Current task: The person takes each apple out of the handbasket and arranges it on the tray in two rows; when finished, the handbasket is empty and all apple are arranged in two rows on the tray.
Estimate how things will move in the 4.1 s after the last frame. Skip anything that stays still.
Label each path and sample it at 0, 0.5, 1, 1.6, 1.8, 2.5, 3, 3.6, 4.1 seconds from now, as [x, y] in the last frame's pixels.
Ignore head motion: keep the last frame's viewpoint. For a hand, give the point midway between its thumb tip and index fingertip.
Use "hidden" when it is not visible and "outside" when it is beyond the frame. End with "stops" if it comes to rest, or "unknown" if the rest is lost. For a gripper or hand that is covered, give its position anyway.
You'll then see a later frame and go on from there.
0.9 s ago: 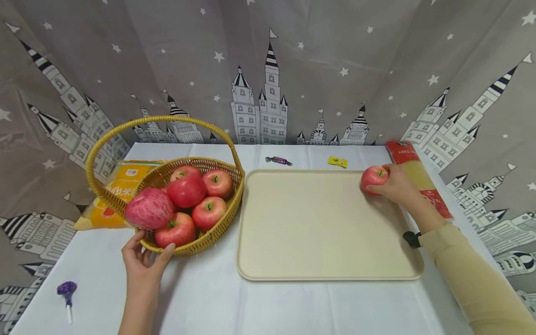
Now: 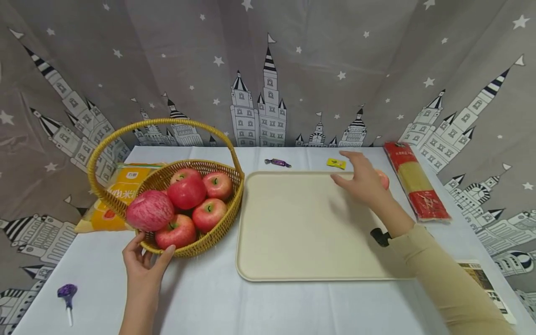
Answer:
red apple: [187, 193] [187, 193] [183, 193] [215, 188] [256, 186] [330, 183] stops
right hand: [324, 165] [223, 187] [166, 189] [204, 187] [244, 184] [319, 180] [317, 178] [239, 179] [144, 204]

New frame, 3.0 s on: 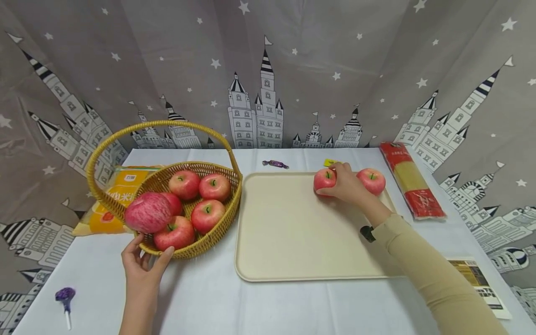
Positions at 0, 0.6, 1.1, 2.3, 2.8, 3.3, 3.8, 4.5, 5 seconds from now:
streaked pink-red apple: [148, 213] [148, 213] [149, 210] [284, 180] [287, 181] stops
red apple: [208, 216] [208, 216] [208, 216] [208, 216] [208, 216] [208, 216] [205, 215] [203, 201] [252, 190]
right hand: [314, 178] [236, 179] [142, 204] [272, 176] [277, 179] [256, 175] [193, 205] [190, 201] [236, 188]

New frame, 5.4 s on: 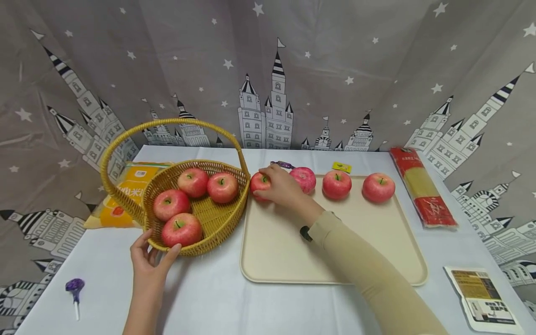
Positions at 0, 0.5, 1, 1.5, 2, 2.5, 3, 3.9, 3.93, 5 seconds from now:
red apple: [182, 231] [182, 231] [178, 231] [211, 202] [365, 211] [390, 230] stops
right hand: [247, 182] [217, 192] [169, 229] [202, 200] [350, 205] [378, 224] [372, 199] [211, 180] [209, 180] [221, 186]

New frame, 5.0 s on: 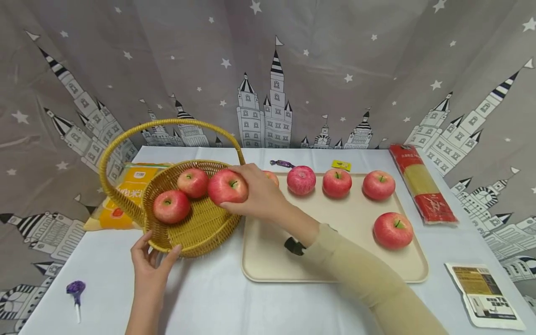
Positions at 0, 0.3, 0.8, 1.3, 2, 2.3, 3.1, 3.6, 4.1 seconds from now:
red apple: [228, 189] [315, 198] [339, 220] [337, 224] [347, 223] stops
red apple: [172, 207] [172, 207] [172, 207] [172, 207] [172, 207] [170, 206] [171, 206] [243, 189] [302, 219]
right hand: [221, 187] [298, 196] [324, 216] [317, 211] [186, 203] [163, 203] [163, 204] [240, 192] [289, 216]

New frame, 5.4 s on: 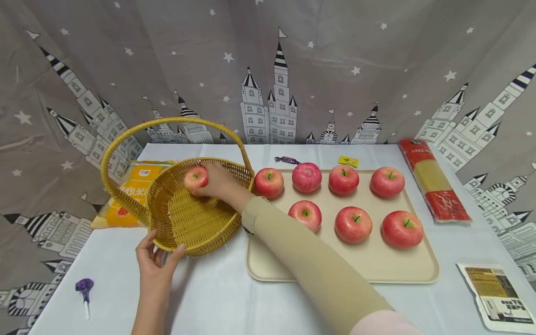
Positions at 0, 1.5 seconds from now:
red apple: [197, 181] [260, 222]
right hand: [189, 179] [252, 221]

